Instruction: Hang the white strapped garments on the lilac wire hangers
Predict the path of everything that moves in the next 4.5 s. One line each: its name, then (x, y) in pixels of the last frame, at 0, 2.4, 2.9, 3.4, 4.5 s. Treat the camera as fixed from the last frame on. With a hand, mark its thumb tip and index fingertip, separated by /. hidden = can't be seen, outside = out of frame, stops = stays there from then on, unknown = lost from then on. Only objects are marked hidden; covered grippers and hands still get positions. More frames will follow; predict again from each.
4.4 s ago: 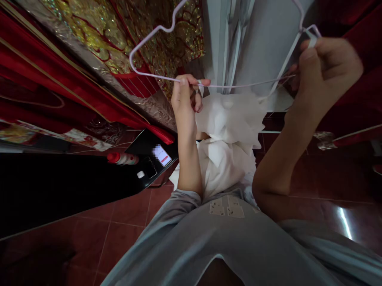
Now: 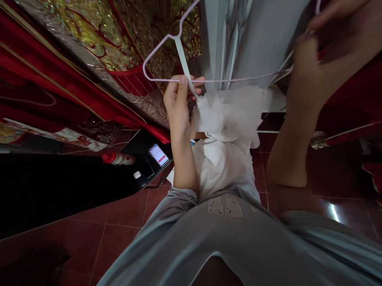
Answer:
lilac wire hanger: (236, 79) (235, 81) (236, 83) (238, 82) (249, 84)
left hand: (183, 73)/(192, 82) (182, 74)/(193, 72) (185, 76)/(193, 70) (186, 75)/(192, 68) (177, 76)/(161, 55)

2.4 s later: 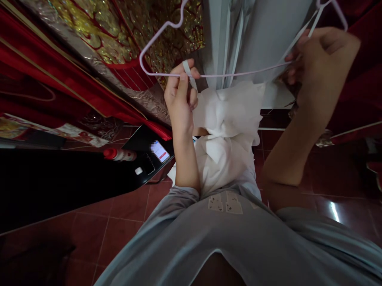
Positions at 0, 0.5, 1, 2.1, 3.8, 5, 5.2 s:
lilac wire hanger: (239, 74) (240, 76) (242, 75) (254, 78) (236, 75) (243, 81) (243, 82)
left hand: (182, 66)/(194, 64) (185, 69)/(194, 62) (186, 68)/(193, 60) (177, 68)/(160, 46) (152, 58)/(158, 66) (189, 82)/(192, 87) (181, 76)/(195, 85)
right hand: (298, 52)/(293, 45) outside unknown

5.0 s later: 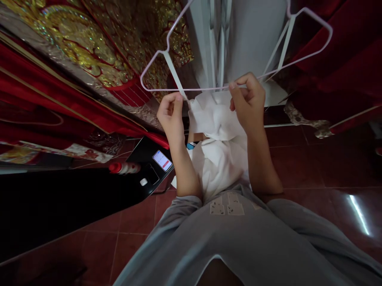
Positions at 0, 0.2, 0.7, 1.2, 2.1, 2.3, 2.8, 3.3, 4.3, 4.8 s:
lilac wire hanger: (230, 87) (230, 88) (228, 87) (218, 84) (220, 84) (223, 82) (227, 81) (230, 81) (234, 82) (235, 82)
white strapped garment: (218, 141) (219, 140) (218, 139) (219, 140) (222, 138) (226, 138) (223, 140) stops
left hand: (180, 94)/(184, 98) (172, 90)/(185, 96) (92, 74)/(114, 40) (157, 85)/(172, 78) (164, 82)/(178, 80) (164, 85)/(180, 79) (168, 84)/(179, 79) (167, 85)/(180, 79) (169, 80)/(149, 54) (143, 64)/(152, 70)
right hand: (231, 83)/(235, 93) (233, 85)/(236, 94) (227, 87)/(230, 94) (228, 86)/(229, 86) outside unknown

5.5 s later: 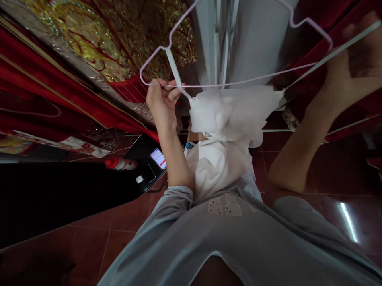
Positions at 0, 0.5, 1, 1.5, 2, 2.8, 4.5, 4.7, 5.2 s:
left hand: (153, 80)/(164, 86) (156, 74)/(164, 86) (157, 81)/(166, 87) (181, 91)/(184, 88) (138, 63)/(178, 53) (175, 83)/(186, 74) (176, 84)/(186, 77) (175, 86)/(181, 74) (152, 89)/(145, 81)
right hand: (331, 43)/(332, 33) (299, 42)/(309, 16) unknown

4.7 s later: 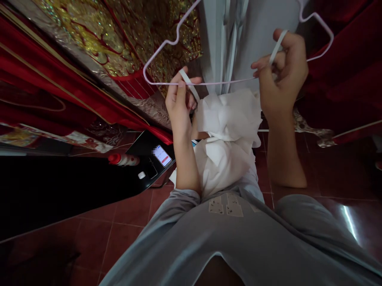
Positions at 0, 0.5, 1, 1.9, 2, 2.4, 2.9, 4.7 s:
lilac wire hanger: (234, 81) (242, 80) (244, 81) (231, 81) (233, 81) (236, 81) (241, 79) (234, 82)
left hand: (179, 82)/(185, 69) (155, 85)/(148, 76) (174, 50)/(167, 41) (160, 78)/(171, 84) (161, 78)/(172, 84) (166, 79)/(176, 85) (173, 82)/(183, 89) (183, 81)/(189, 86)
right hand: (261, 69)/(272, 38) (276, 67)/(291, 41) (273, 73)/(287, 45) (332, 47)/(356, 26) (326, 54)/(357, 25) (296, 37)/(306, 17) (250, 86)/(249, 66) (280, 74)/(288, 47)

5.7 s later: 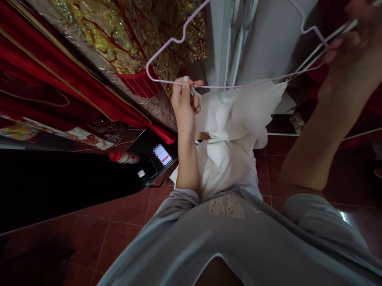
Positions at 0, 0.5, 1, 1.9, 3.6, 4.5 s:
lilac wire hanger: (236, 86) (238, 85) (252, 82) (249, 84) (245, 79) (257, 82)
left hand: (185, 79)/(191, 85) (187, 82)/(194, 84) (161, 95)/(161, 89) unknown
right hand: (364, 14)/outside (254, 86)/(267, 62) (269, 80)/(293, 54) (261, 81)/(281, 64) (289, 61)/(307, 31) (251, 92)/(252, 87)

